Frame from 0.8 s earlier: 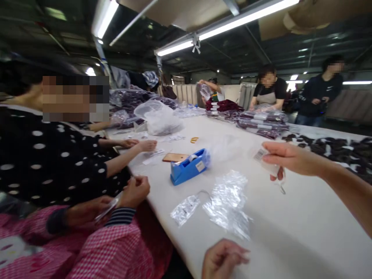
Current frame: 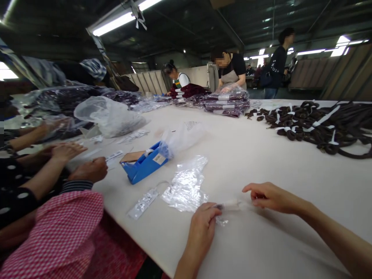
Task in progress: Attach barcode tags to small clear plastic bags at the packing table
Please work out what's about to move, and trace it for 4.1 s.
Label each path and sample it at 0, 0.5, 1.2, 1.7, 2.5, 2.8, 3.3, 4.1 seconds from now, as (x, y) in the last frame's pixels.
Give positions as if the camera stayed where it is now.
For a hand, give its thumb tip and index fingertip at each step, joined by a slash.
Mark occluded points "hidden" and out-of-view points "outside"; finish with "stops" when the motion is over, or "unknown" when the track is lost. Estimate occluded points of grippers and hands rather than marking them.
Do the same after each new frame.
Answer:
white barcode tag with string: (230, 207) (229, 207) (225, 210) (226, 211) (225, 212) (225, 212) (223, 211) (243, 202)
small clear plastic bag: (222, 221) (223, 221) (222, 225) (222, 222) (224, 225) (226, 227) (226, 226) (228, 245)
left hand: (212, 218)/(223, 218) (217, 216)/(226, 219) (213, 225)/(223, 222) (213, 224)/(223, 220) (214, 227)/(222, 224) (215, 226)/(225, 222) (214, 225)/(223, 221) (228, 234)/(230, 240)
right hand: (256, 203)/(244, 196) (238, 205)/(234, 190) (240, 207)/(234, 213) (238, 207)/(229, 204) (239, 208)/(234, 214) (239, 207)/(234, 213) (238, 207)/(237, 215) (252, 197)/(245, 199)

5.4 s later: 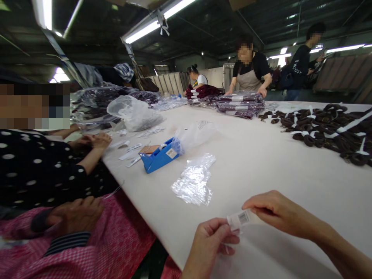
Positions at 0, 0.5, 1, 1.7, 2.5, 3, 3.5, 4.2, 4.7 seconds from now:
white barcode tag with string: (244, 218) (246, 221) (245, 223) (246, 233) (243, 243) (235, 254) (203, 250) (124, 194) (138, 191)
small clear plastic bag: (228, 246) (231, 242) (233, 247) (236, 258) (240, 252) (233, 260) (203, 254) (123, 198) (138, 193)
left hand: (233, 225)/(238, 228) (234, 226)/(239, 229) (232, 226)/(237, 235) (241, 233)/(247, 244) (242, 229)/(249, 238) (241, 227)/(246, 235) (212, 249)/(215, 230) (129, 191)/(126, 175) (147, 201)/(152, 196)
right hand: (254, 213)/(250, 223) (256, 216)/(256, 227) (252, 214)/(245, 207) (253, 215)/(257, 218) (251, 217)/(252, 226) (243, 226)/(244, 233) (218, 244)/(224, 246) (132, 189)/(138, 190) (154, 179)/(155, 172)

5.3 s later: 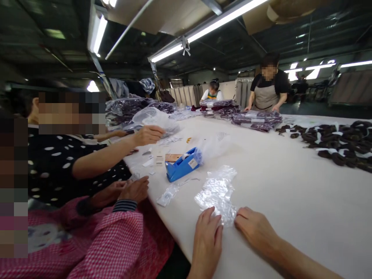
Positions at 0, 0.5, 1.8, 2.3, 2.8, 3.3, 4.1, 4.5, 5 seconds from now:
white barcode tag with string: hidden hidden (203, 185) (201, 186) (184, 199) (219, 219) (265, 229) (267, 230) (293, 209)
small clear plastic bag: (227, 216) (236, 226) hidden hidden (204, 226) (239, 229) (271, 247) (279, 255) (281, 245)
left hand: (220, 228)/(223, 218) (240, 234)/(242, 237) unknown
right hand: (240, 223)/(239, 231) (253, 233)/(245, 217) (199, 169)/(201, 167) (200, 170)/(202, 169) (197, 147)/(197, 154) (218, 154)/(219, 162) (280, 230)/(281, 238) (284, 231)/(281, 238) (300, 212)/(297, 219)

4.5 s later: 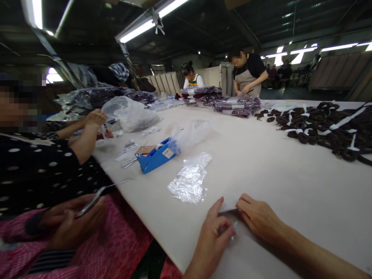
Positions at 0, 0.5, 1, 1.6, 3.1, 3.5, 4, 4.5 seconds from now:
white barcode tag with string: (229, 211) (248, 189) (253, 201) (257, 212) (251, 217) (251, 221) (252, 222) (250, 225)
small clear plastic bag: (234, 231) (232, 223) (227, 230) (233, 234) (234, 246) (236, 245) (235, 244) (236, 248)
left hand: (233, 231)/(236, 236) (227, 220)/(227, 229) (227, 223)/(236, 232) (233, 232)/(233, 232) (238, 225)/(244, 235) (237, 223)/(245, 233) (234, 222)/(243, 221) (241, 232)/(234, 223)
right hand: (242, 209)/(240, 215) (251, 192)/(250, 198) (259, 201)/(254, 203) (261, 210)/(256, 214) (258, 211)/(252, 215) (259, 214)/(255, 219) (254, 216)/(251, 229) (258, 223)/(244, 224)

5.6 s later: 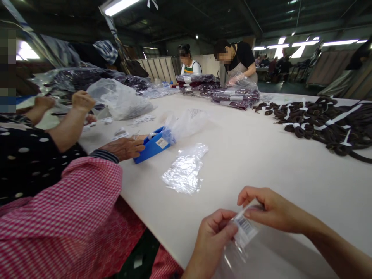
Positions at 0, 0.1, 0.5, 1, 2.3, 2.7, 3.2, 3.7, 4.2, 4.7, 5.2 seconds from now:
white barcode tag with string: (246, 224) (245, 222) (243, 231) (236, 215) (230, 216) (222, 208) (197, 214) (136, 218) (124, 196) (136, 184) (126, 191)
small clear plastic bag: (237, 246) (234, 248) (236, 241) (234, 217) (229, 218) (220, 208) (194, 216) (132, 221) (122, 198) (134, 186) (123, 193)
left hand: (241, 228)/(240, 221) (241, 229)/(236, 218) (241, 228)/(237, 236) (229, 217)/(229, 225) (223, 215)/(226, 219) (212, 209)/(200, 179) (194, 218)/(190, 213) (142, 219)/(138, 210) (122, 202)/(109, 191) (140, 191)/(147, 188) (164, 196)/(171, 192)
right hand: (252, 216)/(242, 212) (252, 214)/(243, 209) (246, 217)/(236, 213) (246, 214)/(237, 213) (241, 215)/(237, 210) (240, 211)/(232, 203) (216, 218)/(211, 193) (163, 208)/(165, 214) (136, 188)/(141, 187) (150, 173)/(151, 166) (196, 198)/(195, 203)

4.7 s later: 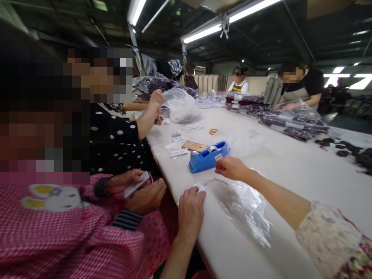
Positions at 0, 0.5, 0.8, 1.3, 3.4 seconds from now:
white barcode tag with string: (201, 188) (195, 193) stops
small clear plastic bag: (200, 190) (193, 195) stops
small clear plastic bag: hidden (258, 226) (270, 234) (284, 253) outside
left hand: (202, 197)/(206, 195) (240, 219)/(245, 215) (259, 233)/(254, 231) (278, 237)/(276, 237) (296, 269)/outside
right hand: (220, 183)/(219, 175) (271, 235)/(267, 240) (281, 228)/(284, 236) (294, 236)/(282, 217) outside

